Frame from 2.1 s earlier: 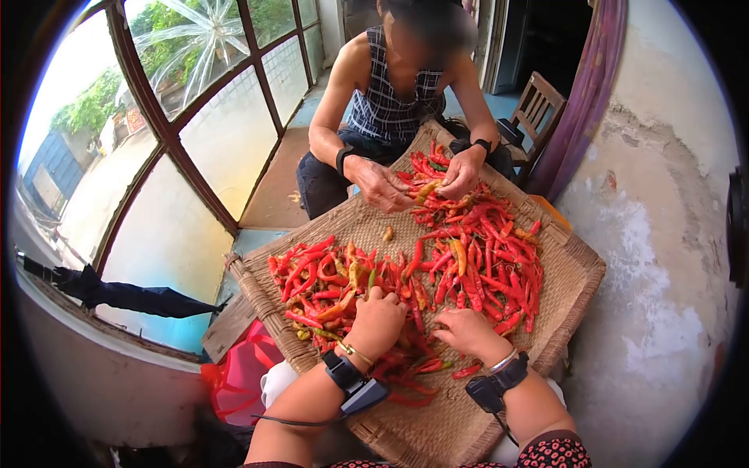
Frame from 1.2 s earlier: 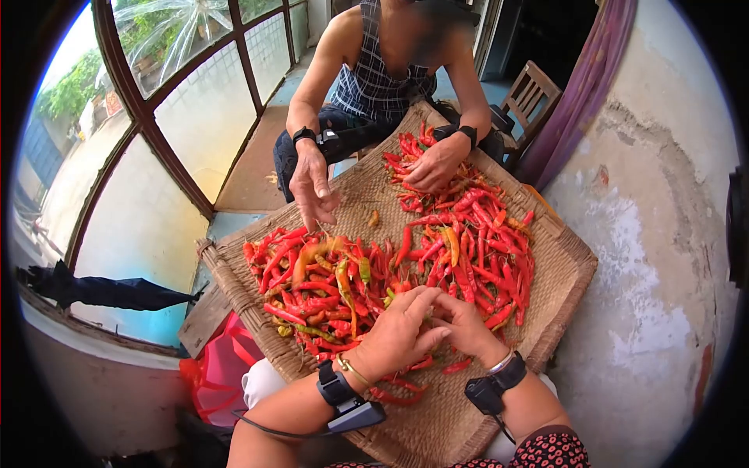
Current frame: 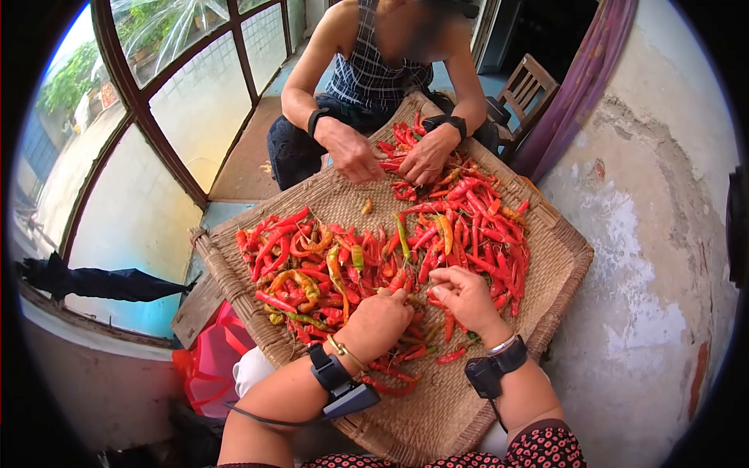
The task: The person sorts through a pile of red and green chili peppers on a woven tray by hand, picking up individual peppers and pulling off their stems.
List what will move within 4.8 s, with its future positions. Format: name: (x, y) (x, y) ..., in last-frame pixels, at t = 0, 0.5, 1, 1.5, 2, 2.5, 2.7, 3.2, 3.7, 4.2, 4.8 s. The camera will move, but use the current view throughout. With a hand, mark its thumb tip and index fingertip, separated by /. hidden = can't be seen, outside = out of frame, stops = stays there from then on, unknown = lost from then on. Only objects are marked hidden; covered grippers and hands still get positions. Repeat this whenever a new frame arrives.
curved orange-red chili pepper: hidden hidden (432, 286) (377, 218) (377, 218) (377, 218) (377, 218) hidden hidden hidden hidden
long red chili pepper: hidden hidden hidden hidden (416, 245) (410, 296) (405, 268) (385, 219) stops
wrinkled yellow-green chili pepper: hidden hidden hidden hidden (396, 293) (411, 301) (417, 304) (423, 308) hidden hidden hidden
dark red chili pepper: hidden hidden hidden hidden hidden hidden hidden (372, 217) (387, 258) hidden hidden
left hand: (400, 323)/(399, 316) (420, 307)/(415, 302) (409, 315)/(405, 304) (408, 320)/(408, 312) (386, 229)/(390, 237) (406, 258)/(405, 270) (400, 241)/(401, 246) (379, 228)/(383, 214) (385, 258)/(397, 252) (423, 287)/(426, 276) (399, 325)/(396, 303)
right hand: (434, 290)/(431, 276) (421, 314)/(419, 302) (442, 287)/(439, 280) (426, 302)/(421, 290) (422, 306)/(424, 280) (422, 319)/(426, 308) (430, 326)/(438, 317) (438, 326)/(444, 322) (423, 298)/(419, 284) (421, 309)/(421, 314) (450, 285)/(453, 274)

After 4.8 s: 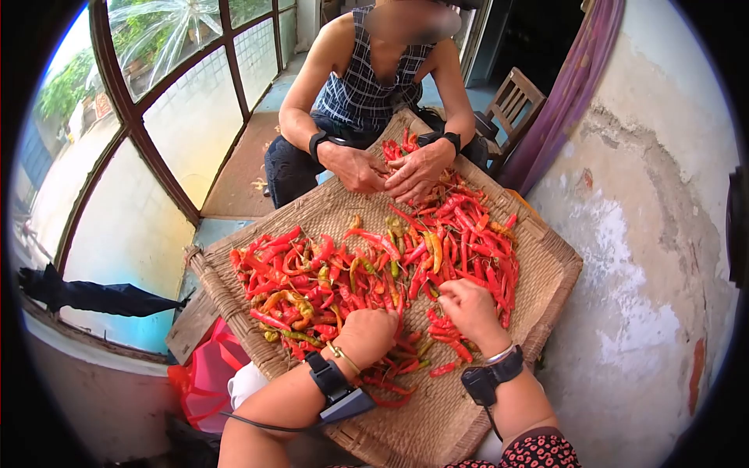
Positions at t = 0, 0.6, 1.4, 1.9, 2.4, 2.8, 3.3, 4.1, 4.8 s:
thin orange chili pepper: hidden hidden hidden (403, 325) (391, 298) (397, 300) (414, 276) (395, 288) (395, 288)
left hand: (392, 340)/(388, 319) (408, 326)/(410, 305) (392, 343)/(383, 334) (396, 325)/(399, 319) (390, 302)/(396, 301) (397, 303)/(400, 303) (389, 300)/(386, 301) (394, 343)/(393, 333) (409, 282)/(416, 270)
right hand: (440, 300)/(443, 290) (411, 331)/(405, 314) (430, 302)/(425, 291) (416, 336)/(417, 324) (435, 293)/(430, 280) (413, 320)/(418, 333) (463, 269)/(448, 282) (414, 340)/(416, 327) (423, 356)/(425, 352)

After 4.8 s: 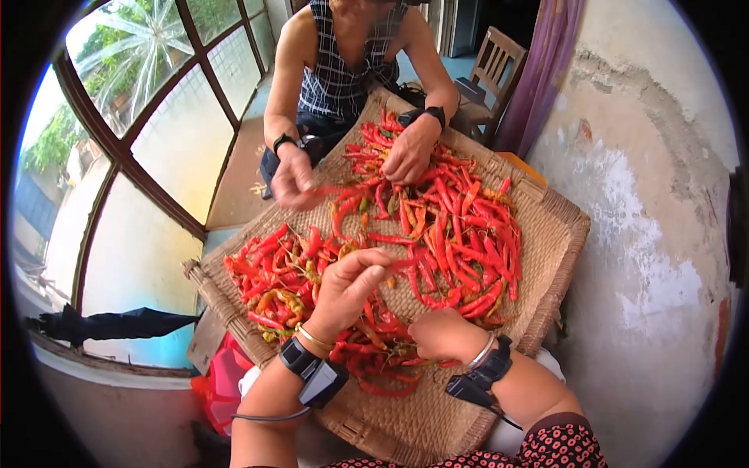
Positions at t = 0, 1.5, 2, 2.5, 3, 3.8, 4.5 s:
large red chili pepper: hidden hidden hidden hidden hidden (383, 301) (331, 338)
left hand: (382, 268)/(389, 253) (395, 321)/(395, 313) (385, 312)/(378, 299) (379, 332)/(376, 323) (376, 315)/(372, 311) (378, 277)/(381, 283) (330, 271)/(320, 251)
right hand: (423, 341)/(425, 336) (409, 320)/(412, 311) (446, 276)/(441, 265) (419, 321)/(419, 322) (422, 326)/(418, 319) (432, 266)/(435, 246) (431, 275)/(438, 249)

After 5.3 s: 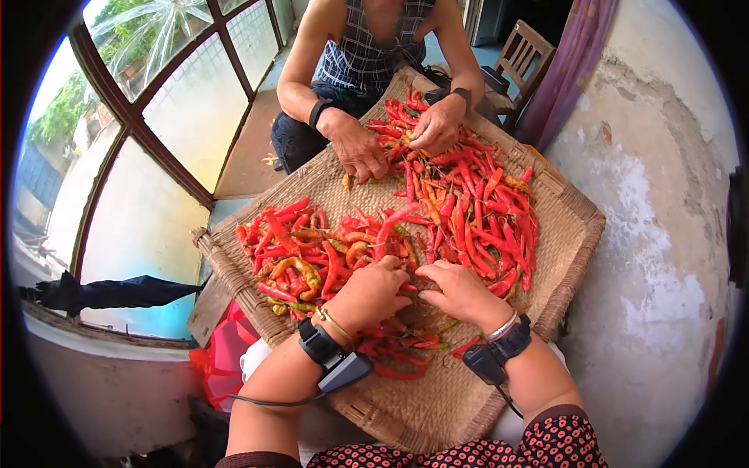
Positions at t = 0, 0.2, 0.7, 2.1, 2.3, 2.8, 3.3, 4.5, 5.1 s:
light green chili pepper: hidden hidden (424, 283) (327, 231) (327, 231) (327, 231) (327, 231) (327, 231) hidden
olive-yellow chili pepper: hidden hidden hidden (420, 303) (442, 230) (427, 208) hidden hidden hidden
left hand: (403, 300)/(403, 283) (408, 298)/(408, 286) (419, 278)/(416, 276) (401, 265)/(402, 260) (399, 276)/(396, 263) (404, 311)/(397, 297) (411, 300)/(411, 285) (399, 252)/(394, 226) (407, 256)/(402, 250)
right hand: (423, 295)/(420, 272) (422, 298)/(417, 277) (410, 310)/(412, 298) (436, 301)/(432, 302) (463, 232)/(448, 225) (416, 303)/(409, 288) (474, 229)/(464, 217) (438, 312)/(428, 297) (438, 261)/(437, 239)

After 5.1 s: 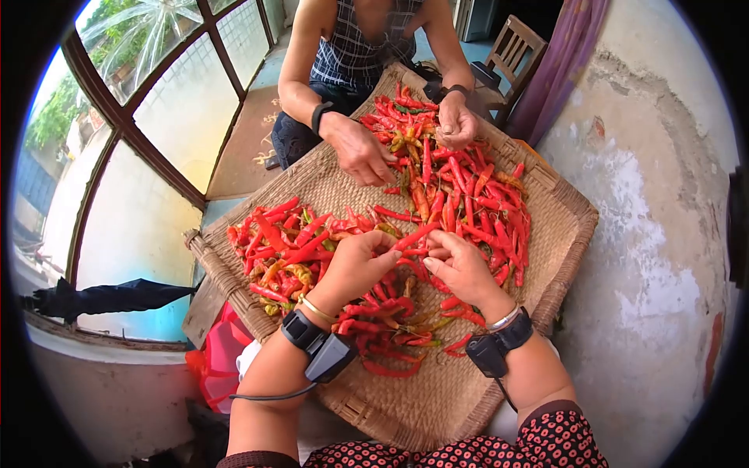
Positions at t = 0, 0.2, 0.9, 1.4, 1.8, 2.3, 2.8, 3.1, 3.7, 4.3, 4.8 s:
straight red chili pepper: (415, 236) (425, 246) (329, 256) stops
yellow chili pepper: hidden hidden hidden hidden hidden hidden hidden (436, 270) (414, 263) (412, 252) (419, 198)
left hand: (397, 254)/(392, 248) (405, 265)/(403, 262) (391, 273)/(388, 260) (402, 288)/(406, 275) (386, 256)/(385, 242) (390, 265)/(391, 260) (419, 276)/(420, 272) (410, 290)/(412, 273) (403, 302)/(404, 293) (390, 308)/(385, 301) (396, 284)/(394, 277)
right hand: (429, 259)/(427, 237) (426, 257)/(420, 253) (427, 258)/(426, 240) (428, 270)/(423, 266) (436, 276)/(423, 270) (472, 219)/(476, 198) (421, 284)/(416, 268) (438, 257)/(432, 252) (428, 273)/(422, 255) (423, 284)/(422, 265) (416, 275)/(412, 256)

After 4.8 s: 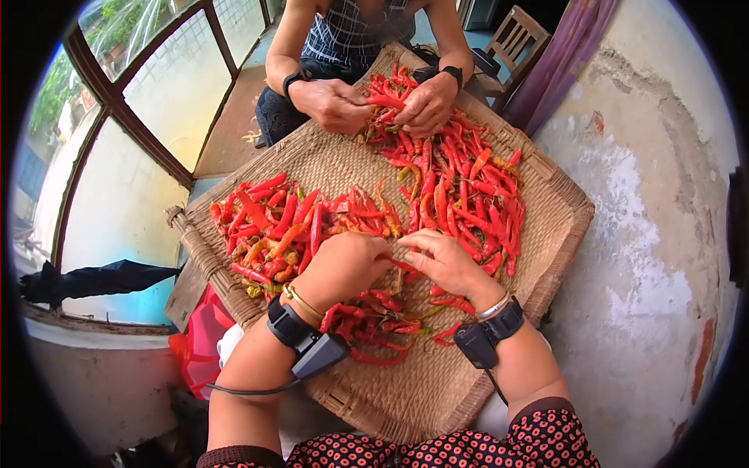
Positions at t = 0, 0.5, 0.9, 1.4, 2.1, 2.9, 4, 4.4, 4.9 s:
pale orange chili pepper: hidden hidden (384, 253) (425, 199) hidden hidden hidden hidden hidden
short red chili pepper: hidden hidden hidden hidden hidden hidden (424, 312) (432, 338) (424, 313)
left hand: (385, 267)/(383, 260) (390, 274)/(380, 267) (421, 314)/(424, 304) (404, 277)/(401, 269) (398, 251)/(400, 222) (386, 307)/(384, 282) (420, 340)/(428, 330) (429, 344)/(434, 339) (367, 333)/(375, 329)
right hand: (406, 258)/(403, 238) (429, 230)/(434, 197) (402, 260)/(397, 269) (441, 214)/(434, 200) (426, 236)/(423, 223) (421, 285)/(421, 268) (436, 336)/(430, 310) (442, 342)/(439, 336) (459, 311)/(454, 312)

